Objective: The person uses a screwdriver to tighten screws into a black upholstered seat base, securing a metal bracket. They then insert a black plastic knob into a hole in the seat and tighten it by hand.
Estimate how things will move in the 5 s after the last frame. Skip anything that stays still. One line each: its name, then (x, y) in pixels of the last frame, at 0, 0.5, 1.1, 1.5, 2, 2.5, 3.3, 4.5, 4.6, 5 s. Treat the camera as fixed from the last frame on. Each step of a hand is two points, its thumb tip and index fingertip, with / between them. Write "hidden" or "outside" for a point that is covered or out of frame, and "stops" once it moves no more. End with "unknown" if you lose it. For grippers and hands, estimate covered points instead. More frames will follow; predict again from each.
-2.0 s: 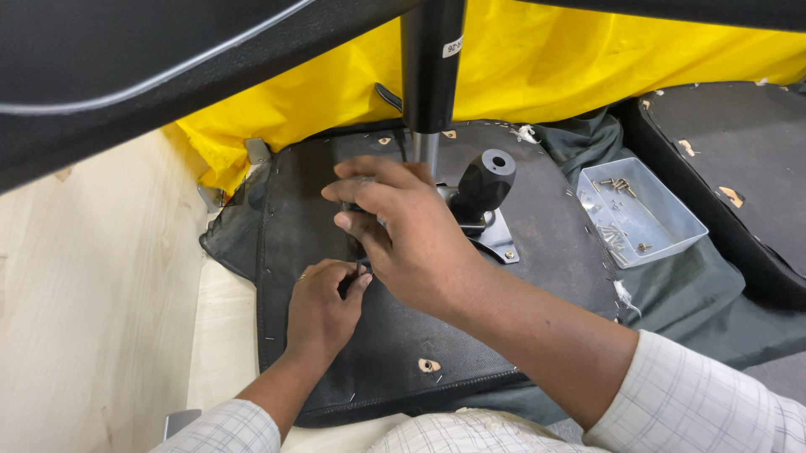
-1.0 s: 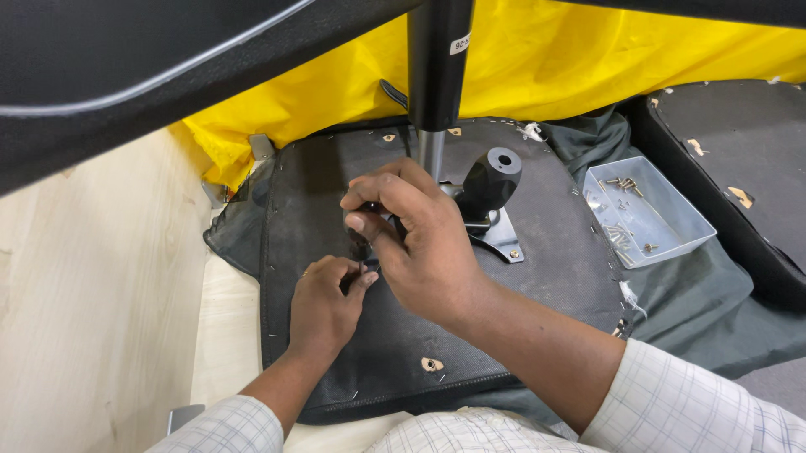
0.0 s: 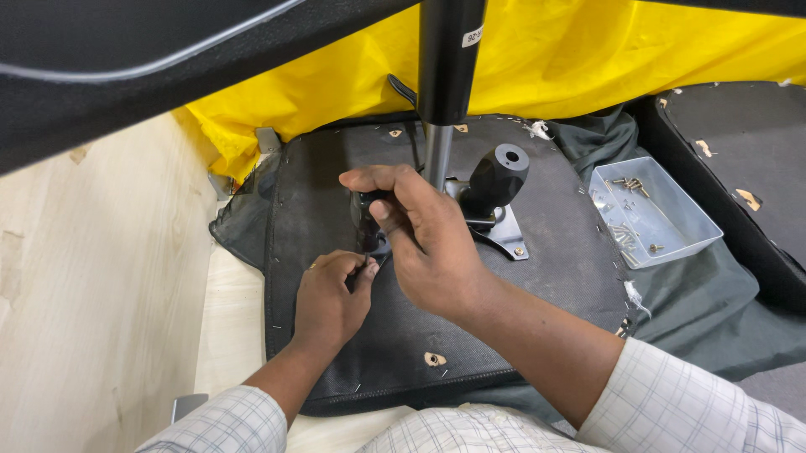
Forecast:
right hand: (374, 203)/(355, 183) (350, 225)/(374, 212) (372, 204)/(355, 188) (369, 206)/(360, 192) (344, 211)/(372, 195) (374, 198)/(365, 182) (364, 205)/(371, 181) (374, 197)/(373, 184) (387, 196)/(381, 174) (357, 216)/(379, 188)

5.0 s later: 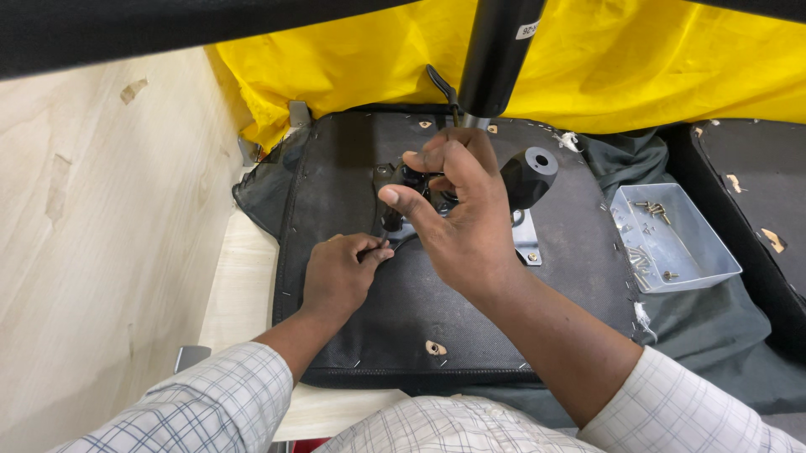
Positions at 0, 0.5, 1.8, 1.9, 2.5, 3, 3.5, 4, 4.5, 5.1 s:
black-handled screwdriver: (398, 206) (395, 200) (406, 196) (404, 195) (393, 202) (395, 208) (399, 211) (397, 207) (413, 196) (389, 192)
right hand: (389, 192)/(415, 168) (413, 186)/(400, 163) (379, 202)/(400, 178) (384, 200)/(393, 180) (382, 201)/(390, 184) (390, 184)/(394, 172) (394, 187)/(400, 176) (384, 191)/(406, 171) (400, 178)/(416, 158) (406, 178)/(389, 149)

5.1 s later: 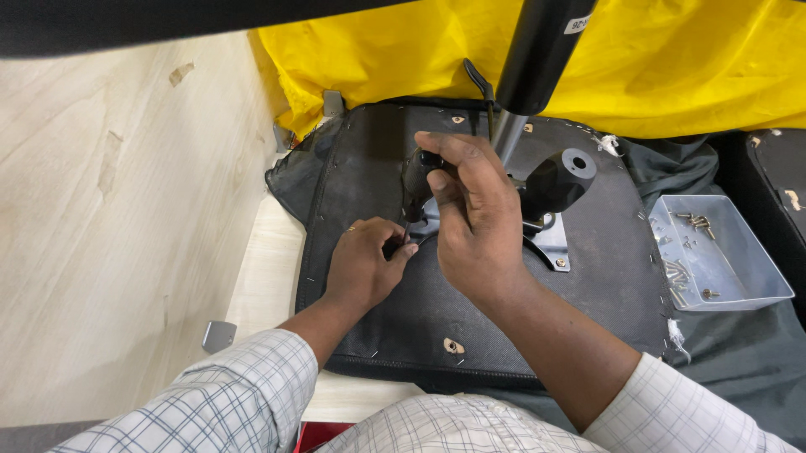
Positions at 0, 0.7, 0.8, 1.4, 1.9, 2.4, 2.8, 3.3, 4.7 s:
black-handled screwdriver: (419, 189) (416, 200) (418, 196) (420, 203) (420, 202) (425, 204) (422, 200) (421, 197) (430, 203)
right hand: (438, 176)/(422, 145) (412, 171)/(429, 171) (426, 167)/(425, 160) (412, 181)/(431, 180) (411, 188)/(430, 176) (422, 189)/(444, 186) (417, 194)/(429, 170) (410, 192)/(428, 171) (421, 190)/(437, 175)

